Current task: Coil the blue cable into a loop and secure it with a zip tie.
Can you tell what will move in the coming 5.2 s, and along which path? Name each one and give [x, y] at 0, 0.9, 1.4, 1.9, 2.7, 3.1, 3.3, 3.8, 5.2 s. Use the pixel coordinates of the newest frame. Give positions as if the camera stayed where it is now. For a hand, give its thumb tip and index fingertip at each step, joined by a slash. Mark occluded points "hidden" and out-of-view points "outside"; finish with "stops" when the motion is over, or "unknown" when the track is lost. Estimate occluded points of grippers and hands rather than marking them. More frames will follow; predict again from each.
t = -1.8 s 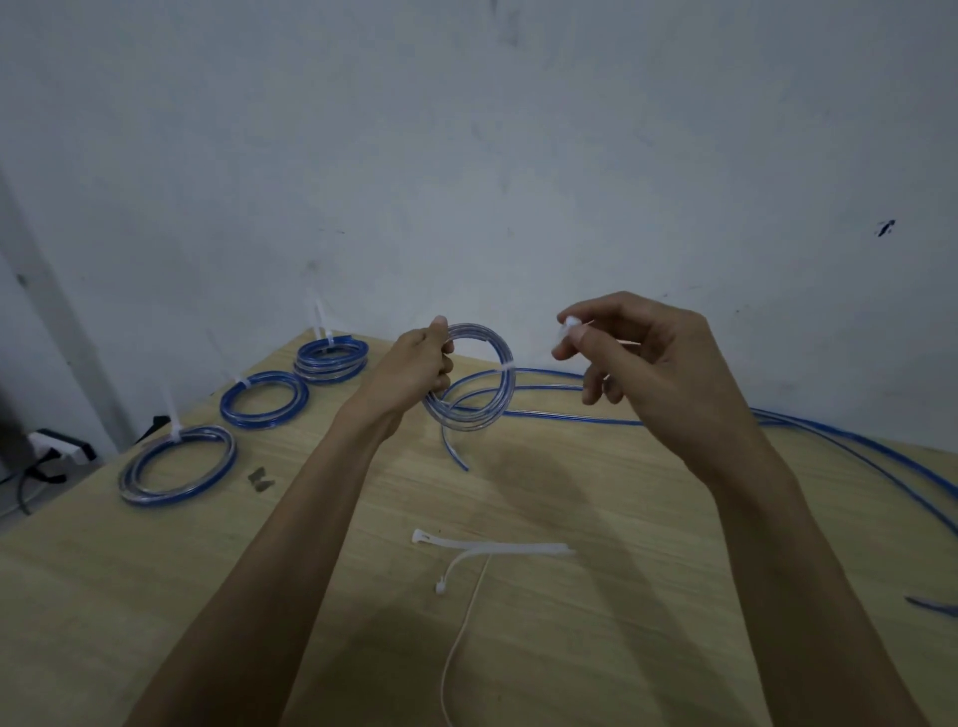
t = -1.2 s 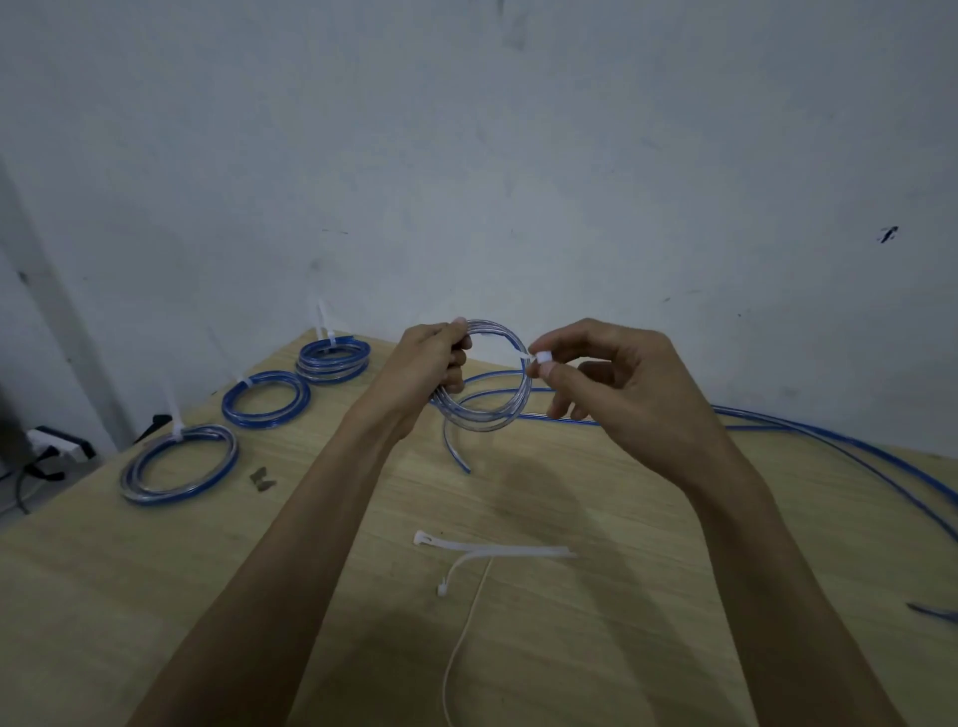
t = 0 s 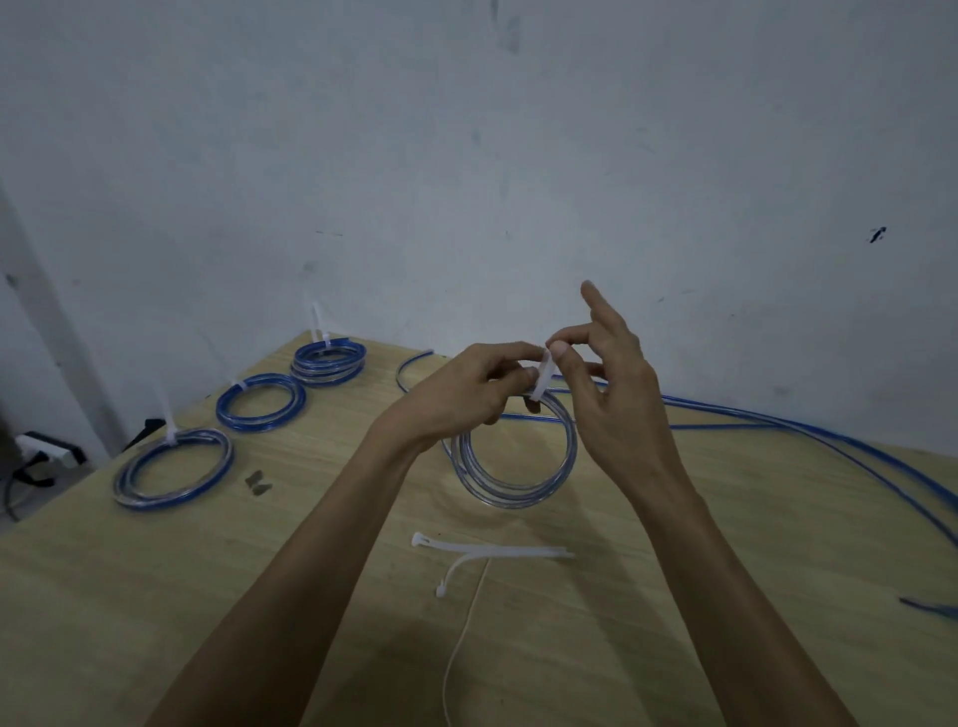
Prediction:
blue and silver coiled cable: [513, 450] [514, 443] [512, 421] [517, 434] [503, 392] [505, 415] [522, 413] [529, 408] [539, 409]
white zip tie: [542, 375] [554, 379] [557, 374] [548, 374] [484, 370] [503, 355] [550, 355] [564, 361] [574, 341]
left hand: [536, 363]/[561, 364] [541, 366]/[557, 374] [541, 350]/[558, 356] [538, 354]/[559, 364] [482, 320]/[488, 328] [502, 325]/[508, 337] [525, 333]/[537, 334] [540, 337]/[556, 332] [545, 334]/[562, 332]
right hand: [558, 344]/[546, 345] [577, 346]/[565, 338] [578, 345]/[568, 332] [576, 345]/[566, 349] [504, 426]/[479, 392] [510, 371]/[497, 371] [566, 333]/[573, 313] [583, 332]/[574, 320] [595, 319]/[589, 311]

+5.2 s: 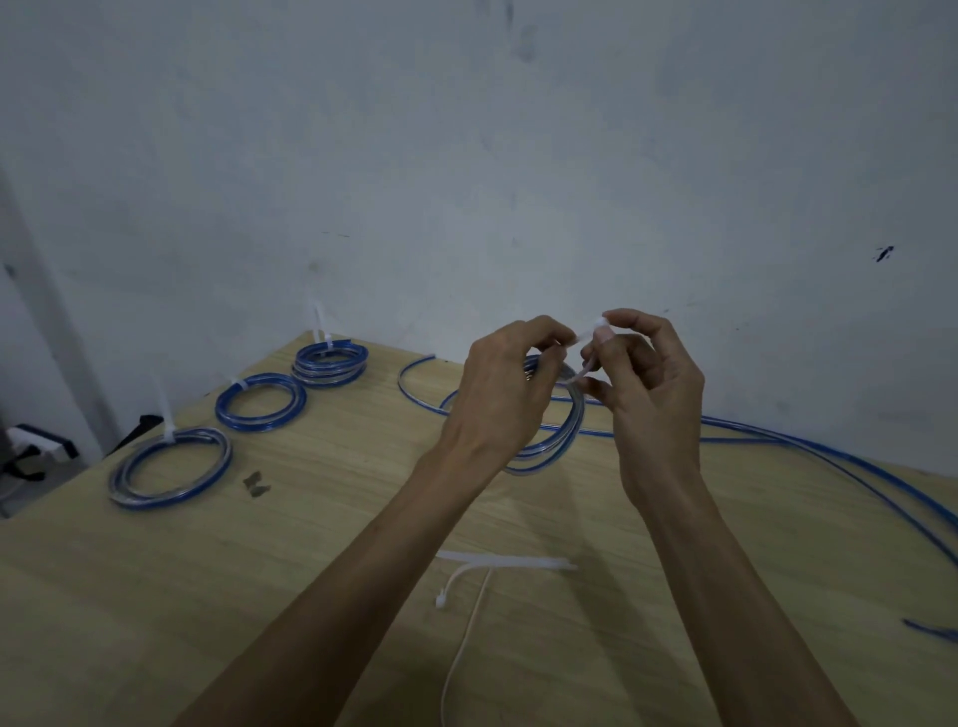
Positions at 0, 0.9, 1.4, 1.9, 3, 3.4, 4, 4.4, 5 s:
blue and silver coiled cable: [545, 418] [554, 433] [557, 435] [569, 457] [594, 470] [614, 493] [595, 494] [574, 479] [587, 489]
white zip tie: [582, 351] [574, 376] [579, 372] [595, 385] [603, 397] [633, 392] [622, 399] [583, 395] [591, 393]
left hand: [553, 343]/[570, 342] [565, 354]/[577, 338] [569, 349]/[581, 355] [592, 372]/[599, 381] [599, 376]/[596, 388] [627, 409]/[618, 422] [597, 405]/[601, 443] [564, 399]/[578, 420] [577, 403]/[588, 425]
right hand: [605, 330]/[598, 321] [580, 355]/[577, 355] [602, 344]/[593, 336] [636, 345]/[623, 357] [602, 358]/[595, 349] [646, 341]/[638, 345] [649, 352]/[639, 359] [594, 371]/[593, 374] [595, 376]/[591, 387]

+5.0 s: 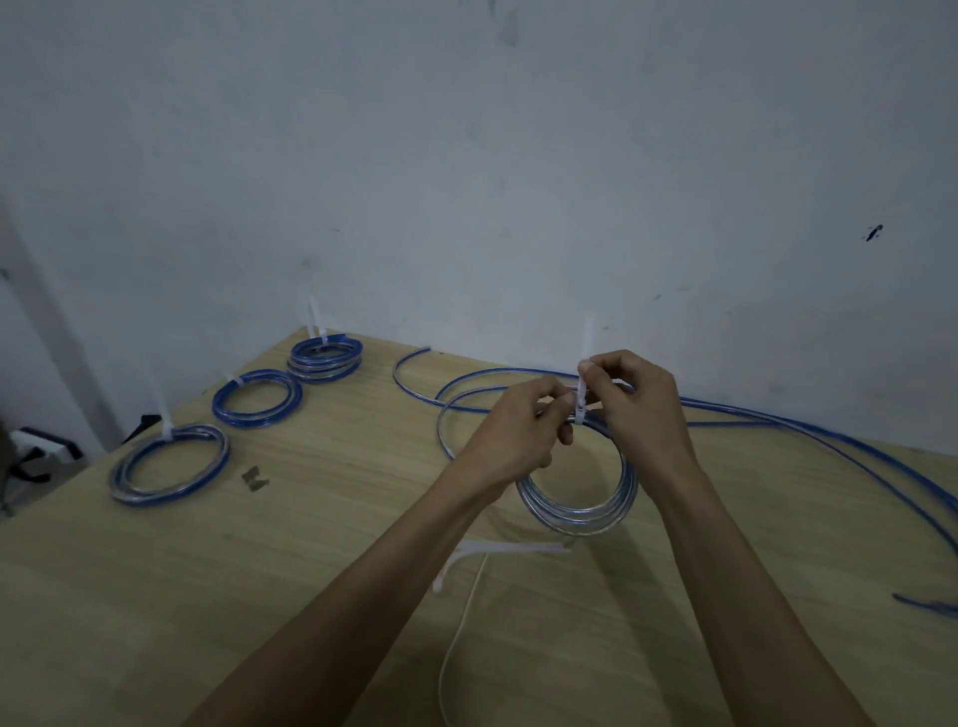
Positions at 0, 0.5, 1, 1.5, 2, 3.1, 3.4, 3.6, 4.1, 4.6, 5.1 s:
blue and silver coiled cable: [578, 474] [384, 391] [255, 380] [255, 393] stops
white zip tie: [582, 379] [364, 319] [241, 328] [234, 341] stops
blue cable: [704, 403] [704, 403] [704, 403] [704, 403] [596, 385] [663, 324] [662, 348] [642, 364] [605, 364] [598, 342] [595, 385]
left hand: [568, 390]/[579, 412] [353, 344]/[365, 352] [226, 365]/[227, 355] [249, 358]/[247, 345] [440, 426]/[467, 408] [610, 301]/[603, 344] [626, 330]/[634, 373] [610, 354]/[618, 397] [579, 315]/[594, 335] [563, 305]/[588, 318] [608, 330]/[619, 357]
right hand: [585, 363]/[582, 374] [425, 388]/[427, 386] [306, 376]/[301, 381] [317, 388]/[314, 393] [490, 412]/[481, 419] [669, 353]/[649, 365] [705, 377]/[698, 376] [693, 387]/[687, 394] [643, 385]/[640, 389] [586, 357]/[574, 360] [623, 346]/[605, 360]

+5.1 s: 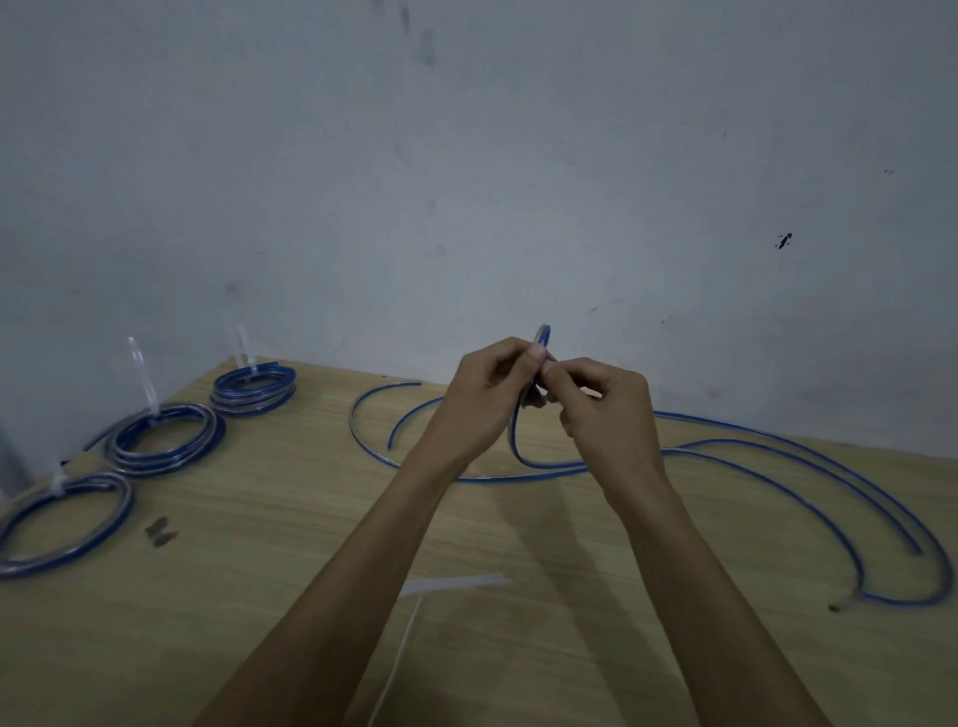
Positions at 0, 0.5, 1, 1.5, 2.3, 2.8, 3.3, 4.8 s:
blue cable: [527, 405] [516, 376] [503, 356] [493, 376] [550, 398] [552, 368] [540, 355] [497, 358]
left hand: [535, 347]/[549, 374] [486, 313]/[506, 337] [467, 288]/[484, 316] [455, 294]/[462, 325] [555, 446]/[559, 466] [559, 358]/[573, 366] [511, 320]/[543, 341] [463, 301]/[459, 326]
right hand: [551, 363]/[534, 378] [490, 429]/[487, 430] [492, 425]/[486, 443] [568, 448]/[570, 444] [623, 413]/[612, 396] [610, 361]/[590, 344] [550, 363]/[522, 318] [589, 375]/[576, 360]

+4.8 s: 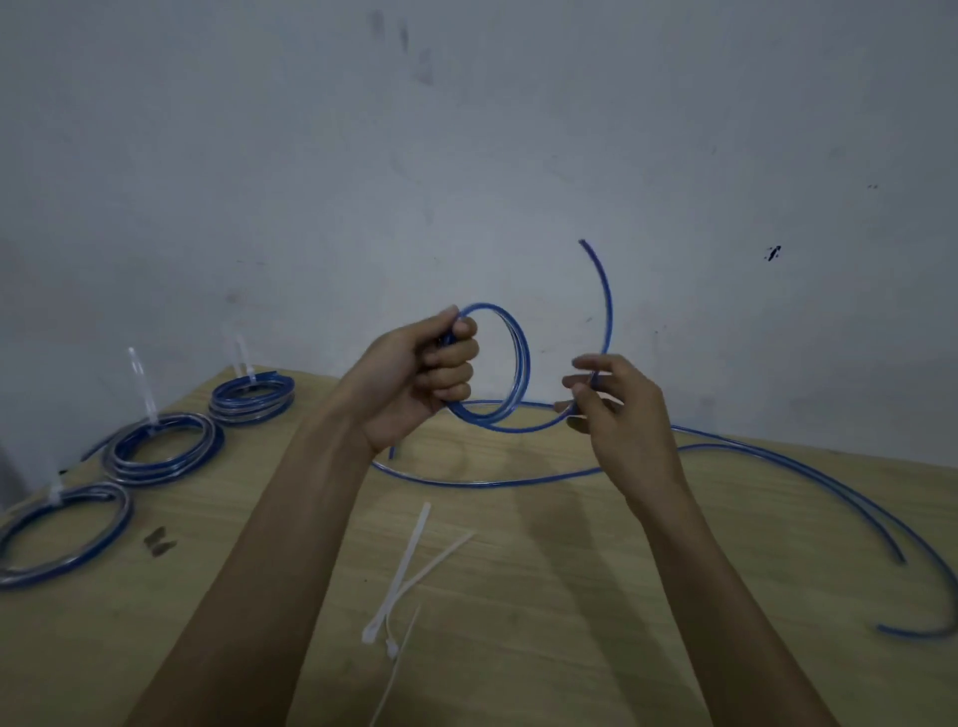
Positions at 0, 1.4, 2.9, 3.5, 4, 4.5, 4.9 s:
blue cable: [494, 367] [526, 445] [523, 436] [482, 447] [406, 457] [371, 491] [364, 479]
white zip tie: [401, 571] [401, 571] [401, 571] [401, 571] [401, 571] [416, 523] [440, 513]
left hand: [461, 312]/[456, 337] [497, 371]/[525, 385] [521, 371]/[508, 395] [485, 372]/[467, 409] [387, 389]/[378, 428] [341, 425]/[342, 465] [317, 422]/[332, 462]
right hand: [584, 385]/[571, 369] [553, 356]/[528, 403] [556, 367]/[532, 371] [507, 396]/[500, 383] [378, 571]/[389, 578] [370, 594]/[373, 595] [382, 577]/[384, 576]

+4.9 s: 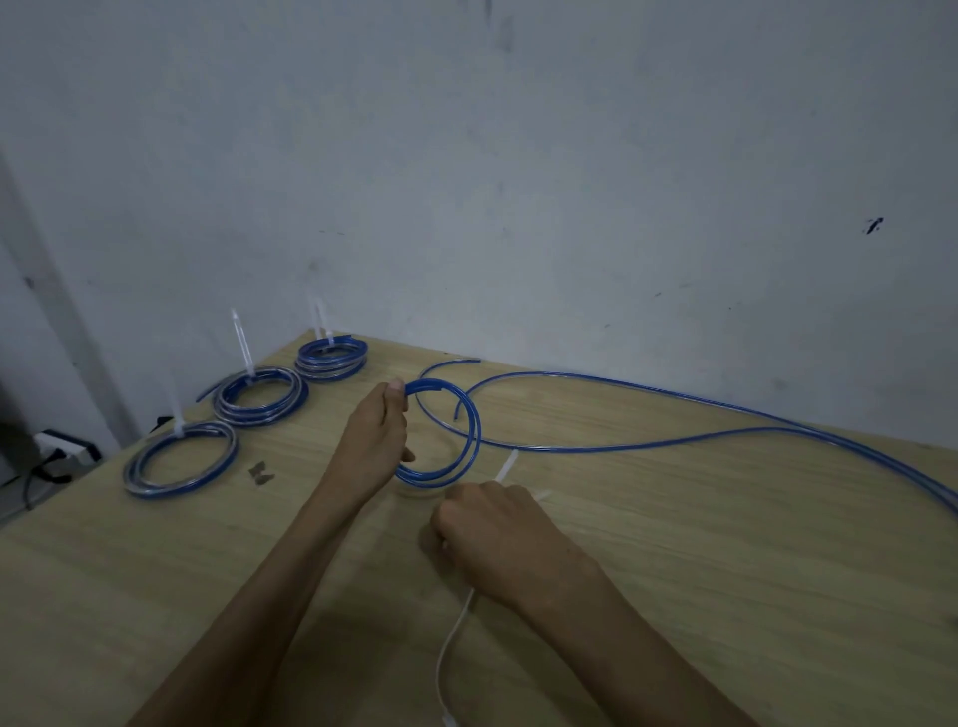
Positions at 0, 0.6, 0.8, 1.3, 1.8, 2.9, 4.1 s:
blue cable: [436, 433] [414, 437] [407, 431] [446, 431] [468, 466] [485, 506] [489, 502]
white zip tie: [504, 469] [478, 394] [447, 426] [425, 408] [453, 389] [492, 433] [491, 435]
left hand: [396, 378]/[408, 415] [368, 391]/[387, 423] [359, 399]/[383, 422] [401, 381]/[419, 415] [447, 400]/[471, 399] [481, 429]/[500, 427] [483, 426]/[490, 436]
right hand: [452, 519]/[453, 520] [474, 396]/[468, 395] [455, 432]/[441, 424] [454, 440]/[443, 436] [481, 418]/[473, 414] [498, 410]/[488, 407] [504, 412]/[495, 409]

